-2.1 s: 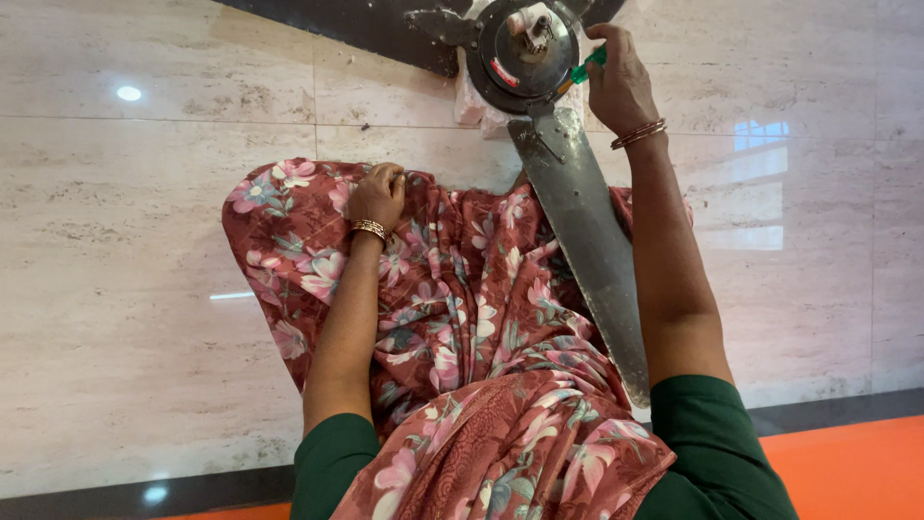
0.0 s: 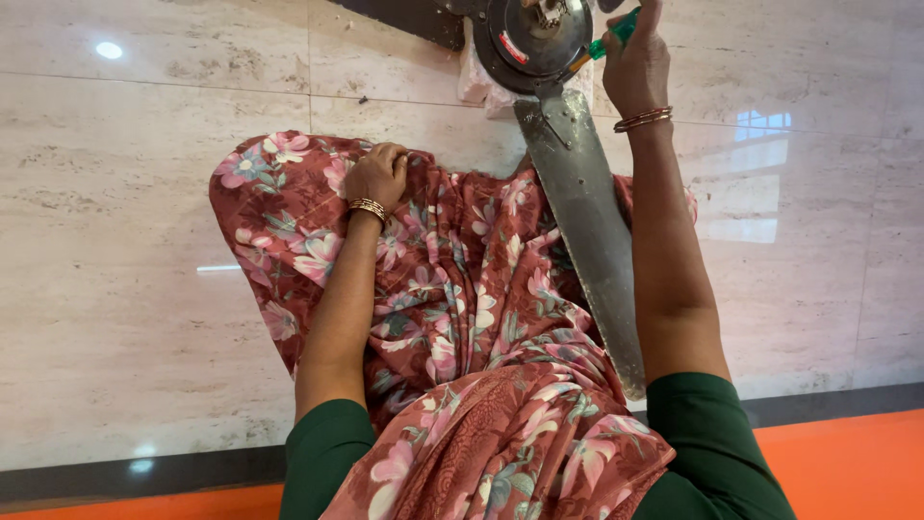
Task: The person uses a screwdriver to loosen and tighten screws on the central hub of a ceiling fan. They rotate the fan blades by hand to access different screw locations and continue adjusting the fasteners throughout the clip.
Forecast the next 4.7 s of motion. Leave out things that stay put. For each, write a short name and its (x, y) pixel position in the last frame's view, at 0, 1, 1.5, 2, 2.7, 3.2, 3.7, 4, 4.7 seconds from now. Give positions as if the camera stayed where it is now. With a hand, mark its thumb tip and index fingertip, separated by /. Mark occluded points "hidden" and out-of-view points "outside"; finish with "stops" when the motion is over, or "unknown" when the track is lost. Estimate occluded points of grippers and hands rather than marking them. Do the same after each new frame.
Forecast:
green-handled screwdriver: (599, 48) (588, 49) (595, 39) (598, 56) (603, 81) (599, 141) (615, 204) (597, 212) (588, 213)
small dark screw: (362, 100) (362, 100) (362, 100) (362, 100) (362, 100) (363, 93) (386, 104) (490, 80) hidden
left hand: (403, 156)/(401, 152) (405, 159)/(403, 155) (405, 158)/(402, 153) (403, 162)/(400, 156) (406, 155)/(403, 151) (366, 89)/(361, 77) (388, 108)/(383, 97) (484, 91)/(481, 79) (521, 89)/(526, 78)
right hand: (610, 31)/outside (598, 36)/(607, 20) (611, 18)/(610, 13) unknown

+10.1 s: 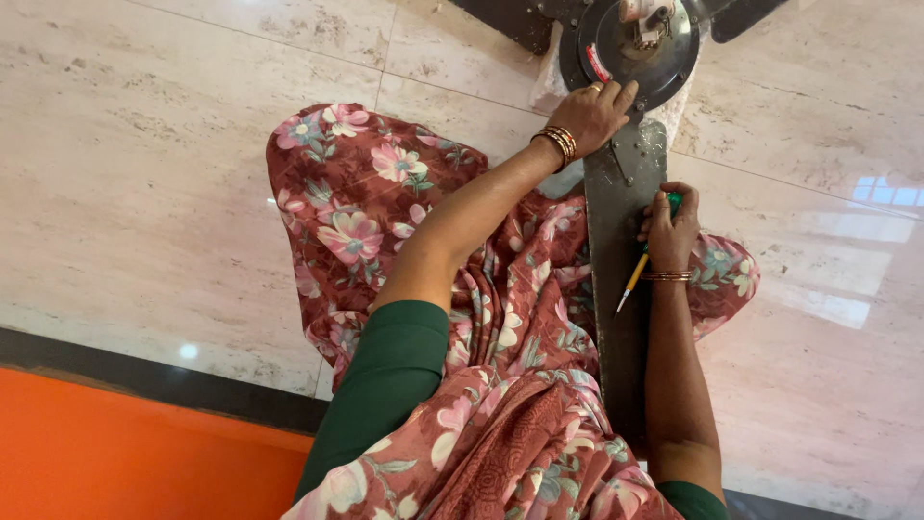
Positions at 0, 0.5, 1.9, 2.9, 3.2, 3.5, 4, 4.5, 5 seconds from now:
green-handled screwdriver: (648, 250) (544, 205) (469, 155) stops
left hand: (630, 116)/(639, 76) (538, 224)/(550, 210) (484, 155)/(483, 148) (487, 151)/(487, 144) stops
right hand: (660, 191)/(664, 188) (561, 156)/(563, 150) (624, 100)/(634, 100) (619, 92)/(637, 97) (613, 90)/(638, 96) (613, 82)/(635, 87) (639, 86)/(644, 86) (615, 91)/(633, 91) (642, 83)/(656, 91)

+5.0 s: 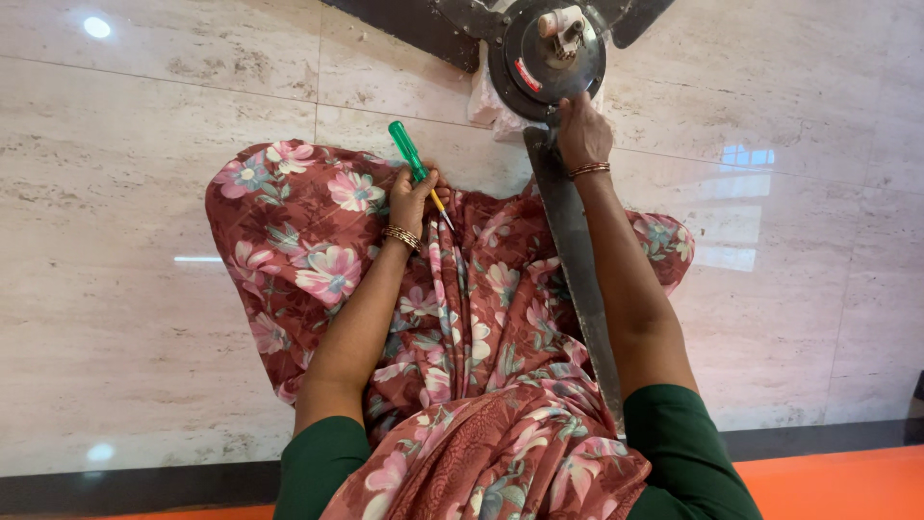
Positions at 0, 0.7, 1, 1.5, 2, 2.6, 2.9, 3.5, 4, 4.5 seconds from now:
green-handled screwdriver: (420, 173) (421, 176) (421, 174) (449, 173) (601, 97) (602, 99) (598, 98) (589, 85) (601, 101) (605, 109)
left hand: (435, 168)/(433, 163) (435, 171)/(433, 164) (436, 167)/(435, 161) (463, 188)/(463, 167) stops
right hand: (560, 96)/(572, 101) (548, 110)/(551, 107) (542, 108)/(556, 100) (485, 149)/(494, 123) (609, 96)/(646, 61) (609, 95)/(634, 72) (608, 93)/(633, 69) (598, 72)/(613, 52) (620, 104)/(631, 98) (630, 117)/(639, 112)

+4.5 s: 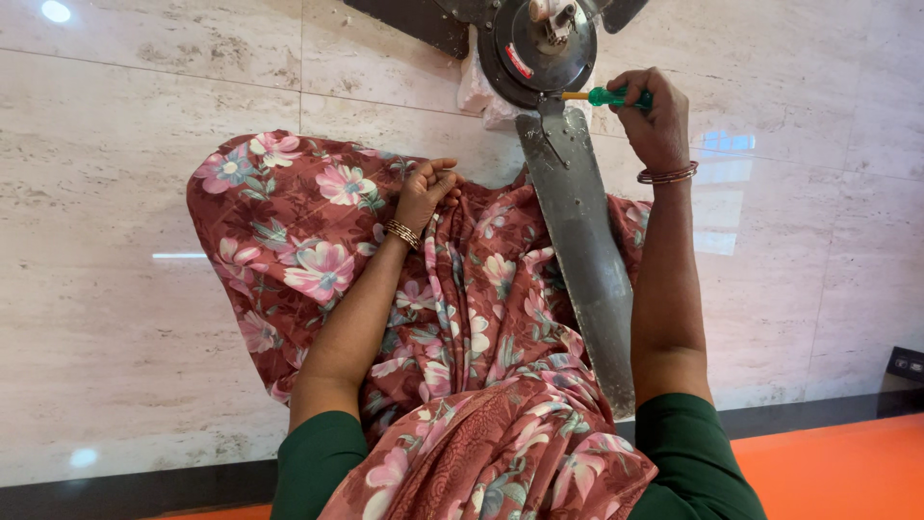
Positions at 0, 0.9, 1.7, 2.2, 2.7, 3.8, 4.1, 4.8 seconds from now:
green-handled screwdriver: (599, 97) (599, 100) (585, 84) (588, 74) (583, 74) (582, 79) (583, 82) (588, 84)
right hand: (624, 106)/(633, 100) (623, 112)/(631, 105) (593, 80)/(608, 61) (600, 52)/(624, 34) (592, 66)/(600, 35) (589, 55)/(611, 38) (587, 68)/(609, 46) (599, 65)/(627, 53)

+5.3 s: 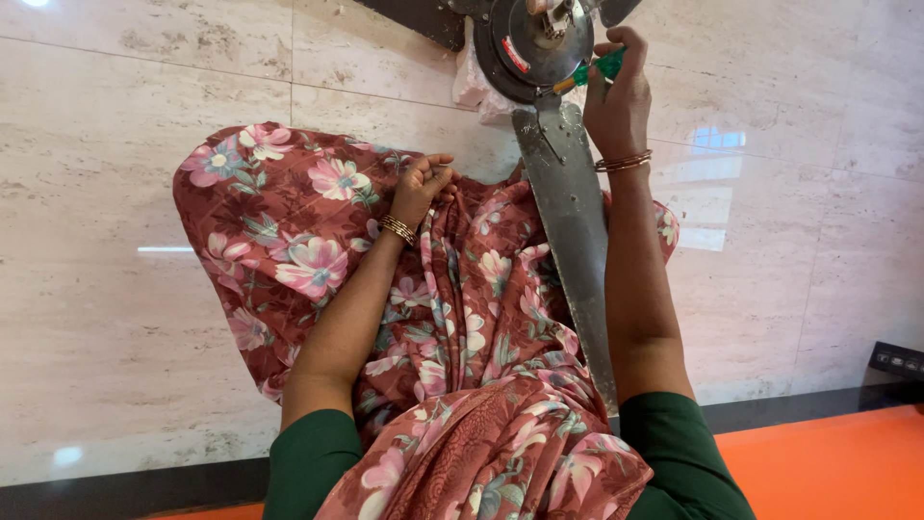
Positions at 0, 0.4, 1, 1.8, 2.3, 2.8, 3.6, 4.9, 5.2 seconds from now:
right hand: (594, 69)/(611, 39) (581, 66)/(608, 34) (596, 43)/(632, 27) (581, 53)/(609, 24) (592, 67)/(616, 28) (593, 69)/(630, 41) (605, 88)/(634, 68) (579, 59)/(608, 39) (578, 55)/(606, 47)

